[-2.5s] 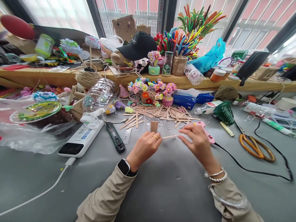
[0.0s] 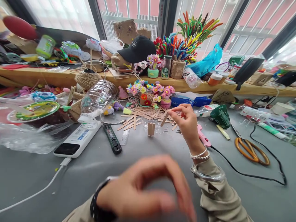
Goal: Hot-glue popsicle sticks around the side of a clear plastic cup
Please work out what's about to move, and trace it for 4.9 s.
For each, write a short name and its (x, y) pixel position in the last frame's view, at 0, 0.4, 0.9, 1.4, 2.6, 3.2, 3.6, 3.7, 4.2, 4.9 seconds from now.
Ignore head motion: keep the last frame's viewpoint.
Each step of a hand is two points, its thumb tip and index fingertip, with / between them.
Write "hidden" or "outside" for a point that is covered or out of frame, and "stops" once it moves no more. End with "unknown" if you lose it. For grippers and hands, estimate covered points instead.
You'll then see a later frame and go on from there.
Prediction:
clear plastic cup with popsicle sticks glued on: (152, 129) (152, 129) (153, 126) (155, 128) (159, 129) (159, 129) (159, 129) (160, 129) (160, 129) hidden
wooden popsicle stick: (165, 119) (167, 119) (171, 120) (173, 115) (163, 128) stops
left hand: (169, 164)/(172, 168) (155, 132)/(140, 113) (160, 126)/(148, 114) (155, 122)/(151, 118) (159, 127)/(155, 120) (159, 128)/(151, 117) (159, 129)/(151, 117) stops
right hand: (171, 112)/(171, 112) (174, 108)/(175, 110) (179, 107)/(178, 108) (179, 106)/(179, 108) (166, 115)/(168, 116) (166, 116)/(166, 116) (165, 115)/(166, 116) (165, 115)/(167, 116) (166, 116)/(167, 117) (165, 116)/(167, 118)

